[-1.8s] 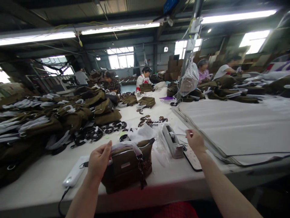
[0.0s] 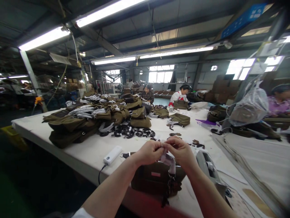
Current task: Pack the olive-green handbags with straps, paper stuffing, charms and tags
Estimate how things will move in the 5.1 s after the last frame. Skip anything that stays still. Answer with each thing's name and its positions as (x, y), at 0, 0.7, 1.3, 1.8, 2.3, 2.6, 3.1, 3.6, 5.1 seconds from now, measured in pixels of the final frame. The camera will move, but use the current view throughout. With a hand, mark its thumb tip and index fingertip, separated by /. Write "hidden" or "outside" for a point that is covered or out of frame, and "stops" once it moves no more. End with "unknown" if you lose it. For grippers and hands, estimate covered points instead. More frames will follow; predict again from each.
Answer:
olive-green handbag: (158, 176) (156, 177) (156, 180) (155, 180) (156, 176) (152, 166) (156, 163) (149, 161) (146, 165)
white handle tie strip: (164, 151) (162, 150) (161, 142) (156, 139) (160, 136) (147, 129) (150, 135) stops
left hand: (164, 149)/(164, 156) (163, 148)/(159, 158) (158, 146)/(160, 155) (161, 147)/(161, 152) (160, 145)/(158, 150) (154, 138)/(154, 140) (152, 152)/(150, 144) (156, 166)/(157, 158) outside
right hand: (164, 143)/(165, 143) (163, 142)/(164, 148) (162, 133)/(163, 137) (159, 138)/(159, 137) (163, 138)/(161, 141) (199, 158)/(197, 159) (182, 178)/(182, 180) (172, 184)/(172, 171) (196, 217)/(196, 217)

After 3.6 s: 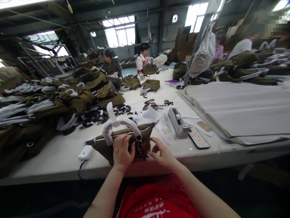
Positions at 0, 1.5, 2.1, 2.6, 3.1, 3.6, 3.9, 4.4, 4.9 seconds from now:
olive-green handbag: (125, 140) (122, 146) stops
leopard-print bear charm: (143, 148) (143, 148) (143, 148) (143, 148) (136, 151) (139, 159) (141, 156) stops
left hand: (132, 143)/(131, 135) (158, 177)/(160, 172) (158, 173)/(159, 173) (149, 179)/(145, 189) (135, 152)/(133, 147) (141, 152)/(138, 148) (140, 153)/(140, 152) stops
right hand: (150, 151)/(149, 138) (172, 159)/(172, 159) (164, 166)/(162, 165) (152, 183)/(145, 176) (144, 150)/(144, 152) (142, 158)/(142, 163) (146, 152)/(145, 155) (146, 147)/(145, 148) (146, 146)/(145, 148)

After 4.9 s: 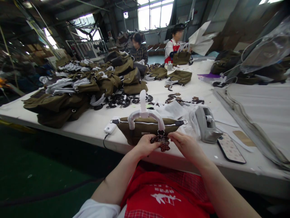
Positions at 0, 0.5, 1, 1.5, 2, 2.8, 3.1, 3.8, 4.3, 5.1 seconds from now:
leopard-print bear charm: (164, 144) (164, 145) (164, 144) (163, 143) (163, 146) (162, 146) (165, 147) (159, 144) (156, 146) (154, 147)
left hand: (163, 143)/(162, 143) (162, 144)/(161, 143) (162, 145)/(162, 144) (161, 144)/(159, 145) (162, 142)/(161, 144) (160, 137)/(162, 138) (162, 136)/(160, 137) (157, 137)/(154, 140) (157, 138)/(153, 140) (154, 139)/(152, 143)
right hand: (170, 138)/(168, 140) (170, 138)/(168, 139) (168, 138)/(167, 140) (167, 139)/(166, 141) (164, 138)/(163, 144) (161, 136)/(162, 144) (162, 138)/(165, 147) (163, 141)/(162, 138) (155, 144)/(158, 145) (158, 143)/(155, 145)

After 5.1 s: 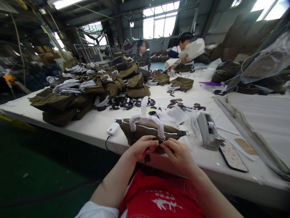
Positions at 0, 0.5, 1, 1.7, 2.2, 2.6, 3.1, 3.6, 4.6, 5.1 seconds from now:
olive-green handbag: (147, 133) (147, 133) (147, 133) (147, 133) (147, 133) (147, 133) (147, 133) (147, 133) (151, 138) (152, 137)
leopard-print bear charm: (158, 149) (159, 148) (160, 150) (158, 150) (154, 148) (158, 149) (161, 149) (160, 148) (168, 150) (170, 152)
left hand: (159, 141)/(156, 145) (160, 138)/(160, 142) (159, 139)/(159, 142) (160, 140)/(159, 141) (151, 132)/(150, 135) (157, 139)/(159, 142) (162, 141)/(161, 141) (158, 139)/(158, 137) (168, 137)/(167, 139) (169, 143)/(170, 143)
right hand: (163, 145)/(160, 147) (163, 143)/(161, 145) (163, 144)/(160, 144) (164, 143)/(162, 144) (166, 143)/(163, 138) (164, 141)/(161, 139) (163, 139)/(160, 140) (161, 136)/(160, 138) (174, 137)/(172, 138) (174, 143)/(170, 146)

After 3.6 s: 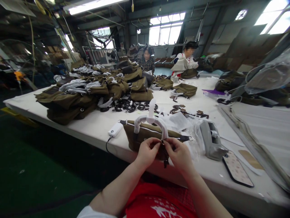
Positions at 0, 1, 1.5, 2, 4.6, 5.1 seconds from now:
olive-green handbag: (150, 136) (155, 143) (158, 142) (159, 143) (161, 136) (161, 136)
leopard-print bear charm: (164, 154) (172, 157) (174, 159) (171, 159) (165, 152) (165, 154)
left hand: (161, 144)/(161, 143) (172, 143)/(170, 145) (172, 149)/(173, 149) (173, 148)/(172, 148) (170, 148)/(166, 148) (171, 150)/(166, 149)
right hand: (164, 142)/(163, 143) (179, 144)/(176, 145) (178, 150)/(173, 153) (177, 148)/(174, 153) unknown

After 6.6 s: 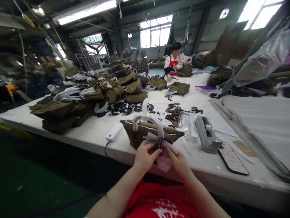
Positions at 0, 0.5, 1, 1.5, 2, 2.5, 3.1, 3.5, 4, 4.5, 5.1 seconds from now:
leopard-print bear charm: (159, 148) (156, 149) (162, 147) (164, 149) (166, 148) (162, 148) (162, 149) (157, 148) hidden hidden (149, 170)
white tissue paper sheet: (164, 156) (163, 156) (159, 159) (163, 163) (160, 160) (162, 165) (163, 170) (158, 165) (150, 159) (147, 179) (149, 170)
left hand: (161, 150)/(158, 150) (159, 148)/(158, 146) (153, 140)/(153, 147) (162, 142)/(165, 140) (164, 144)/(166, 142) (162, 140)/(163, 140) (165, 142)/(164, 140) (165, 144)/(163, 139) (158, 143)/(160, 142) (160, 149)/(156, 142) (159, 144)/(160, 147)
right hand: (166, 148)/(161, 145) (160, 143)/(162, 138) (165, 142)/(165, 138) (170, 147)/(175, 139) (165, 149)/(166, 141) (164, 153)/(163, 146) (166, 144)/(166, 146) (163, 140)/(158, 142) (158, 140)/(160, 145) stops

